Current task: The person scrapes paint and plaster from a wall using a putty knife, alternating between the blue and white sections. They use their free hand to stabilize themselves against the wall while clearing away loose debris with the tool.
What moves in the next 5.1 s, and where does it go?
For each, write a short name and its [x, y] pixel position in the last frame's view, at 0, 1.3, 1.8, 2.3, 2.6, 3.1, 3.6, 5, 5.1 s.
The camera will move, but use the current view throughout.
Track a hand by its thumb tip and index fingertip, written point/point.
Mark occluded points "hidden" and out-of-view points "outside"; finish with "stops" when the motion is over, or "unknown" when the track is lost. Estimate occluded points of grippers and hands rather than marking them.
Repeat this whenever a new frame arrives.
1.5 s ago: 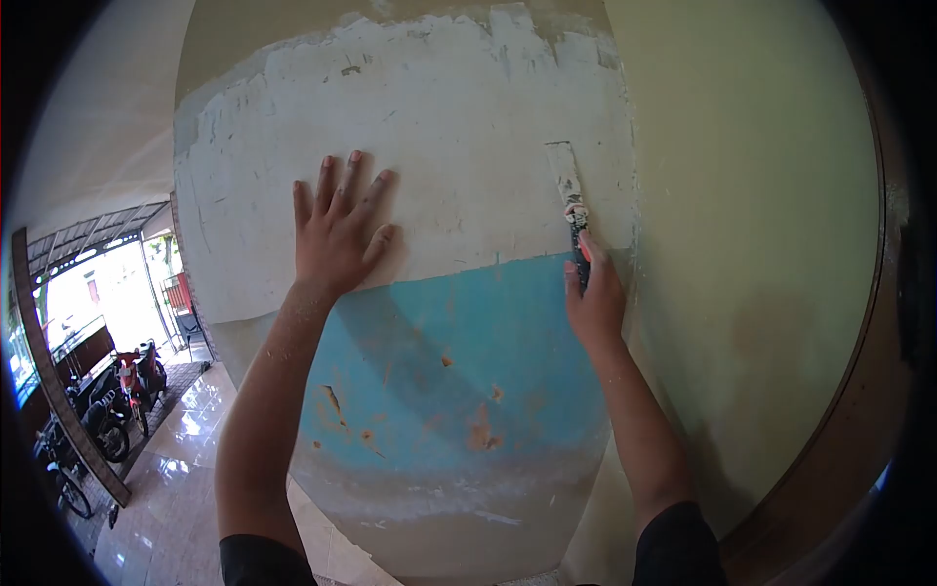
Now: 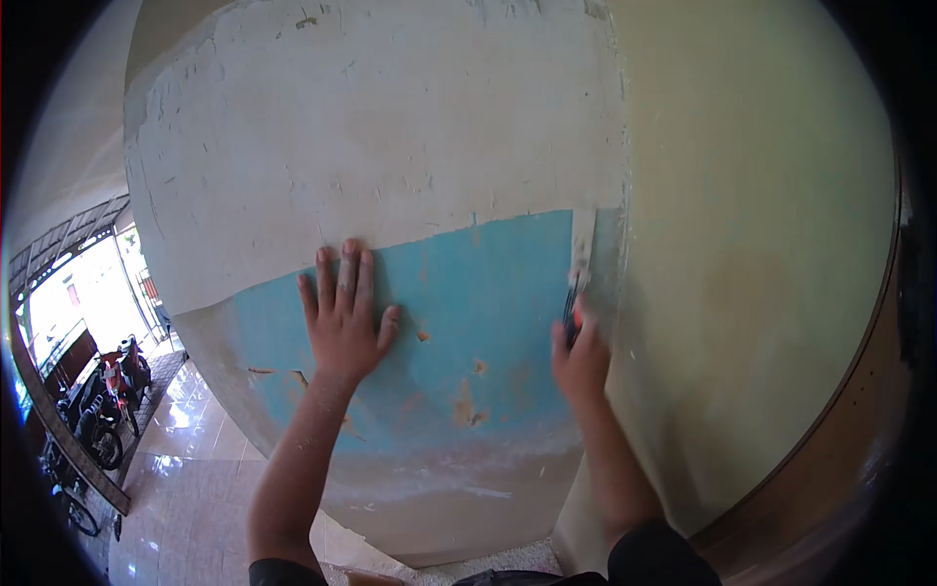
putty knife with black and orange handle: [578, 278] [558, 408] [566, 417] [574, 421] [596, 355] [567, 406] [521, 466] [462, 458] [459, 450]
left hand: [390, 305]/[363, 253] [424, 430]/[408, 405] [427, 450]/[409, 425] [418, 425]/[395, 398] [418, 430]/[397, 405] [418, 444]/[404, 421] [407, 488]/[384, 469] [399, 478]/[360, 449] [399, 479]/[359, 450]
right hand: [555, 327]/[580, 299] [549, 444]/[561, 418] [558, 444]/[567, 422] [563, 444]/[579, 419] [579, 401]/[597, 372] [561, 441]/[571, 414] [525, 493]/[531, 467] [458, 487]/[468, 483] [453, 481]/[461, 478]

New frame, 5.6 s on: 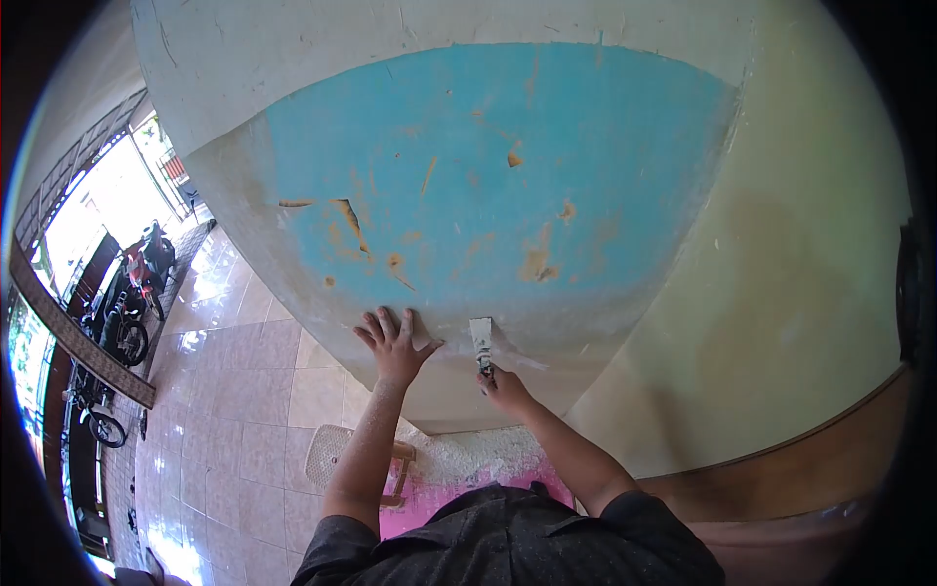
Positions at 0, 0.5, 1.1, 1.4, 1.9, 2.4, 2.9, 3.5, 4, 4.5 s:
putty knife with black and orange handle: [483, 353] [490, 332] [590, 269] [580, 323] [636, 208] [589, 160] [579, 138] [571, 135] [559, 136] [551, 133]
left hand: [439, 343]/[403, 308] [432, 347]/[404, 313] [454, 326]/[413, 287] [464, 313]/[427, 276] [469, 284]/[421, 239] [466, 169]/[425, 112] [465, 169]/[422, 118] unknown
right hand: [479, 380]/[487, 380] [490, 356]/[498, 356] [576, 308]/[577, 312] [570, 340]/[569, 343] [648, 247]/[650, 233] [589, 235]/[592, 193] [571, 208]/[578, 168] [563, 207]/[571, 167] [550, 211]/[556, 171] [541, 208]/[547, 168]

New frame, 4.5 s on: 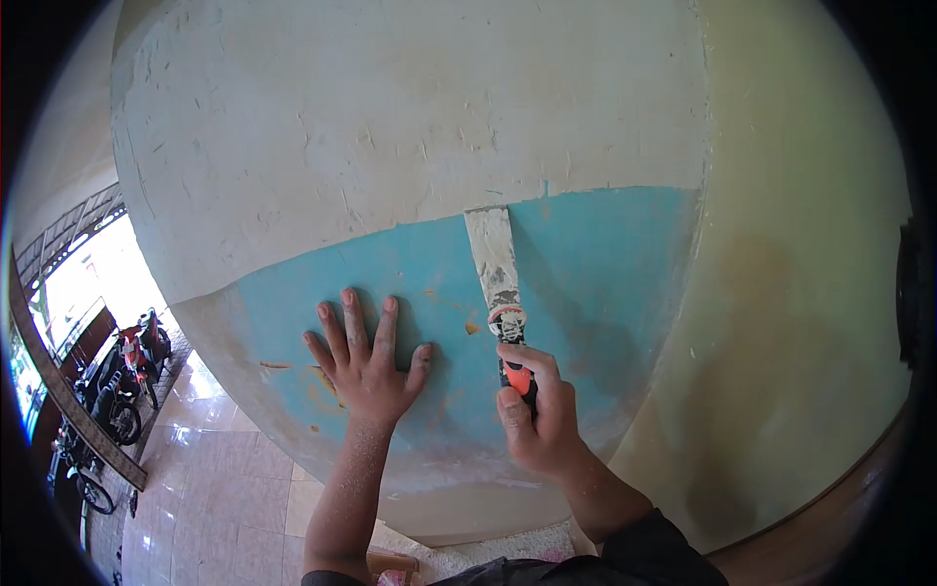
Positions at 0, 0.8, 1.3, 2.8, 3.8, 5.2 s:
putty knife with black and orange handle: [505, 311] [555, 287] [494, 316] [304, 378] [241, 366] [238, 366]
right hand: [499, 392]/[504, 348] [572, 351]/[581, 311] [497, 377]/[514, 342] [526, 241]/[531, 198] [425, 261]/[413, 205] [431, 263]/[429, 205]

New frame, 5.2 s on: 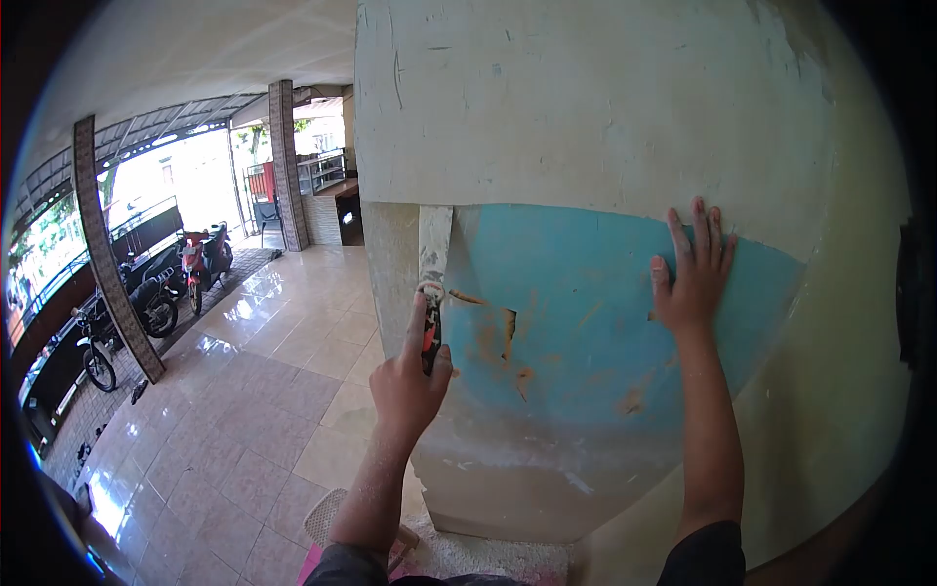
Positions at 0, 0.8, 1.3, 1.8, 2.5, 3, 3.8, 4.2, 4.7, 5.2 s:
putty knife with black and orange handle: [432, 287] [419, 289] [408, 287] [403, 286] [403, 291] [439, 289] [400, 292] [422, 288] [412, 277] [402, 275]
left hand: [444, 353]/[413, 296] [430, 351]/[400, 296] [419, 347]/[389, 293] [415, 346]/[384, 294] [423, 350]/[388, 301] [442, 353]/[416, 302] [420, 346]/[384, 299] [429, 345]/[405, 294] [417, 335]/[395, 287] [415, 335]/[393, 284]

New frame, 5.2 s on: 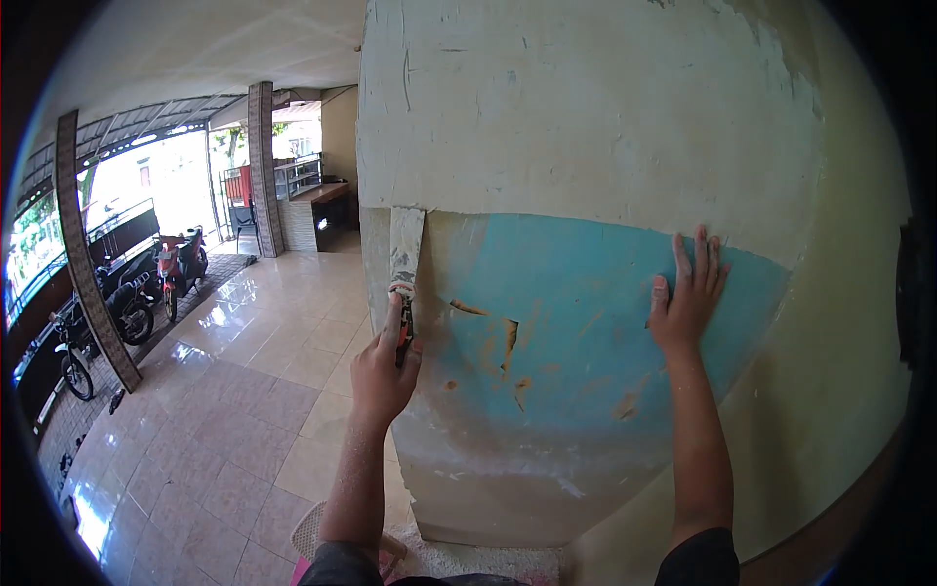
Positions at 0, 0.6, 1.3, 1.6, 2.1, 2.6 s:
putty knife with black and orange handle: [403, 286] [457, 345] [468, 301] [462, 299] [421, 305] [394, 283]
left hand: [416, 347]/[394, 294] [460, 397]/[445, 351] [479, 366]/[449, 307] [475, 364]/[445, 304] [426, 364]/[406, 314] [401, 342]/[384, 290]

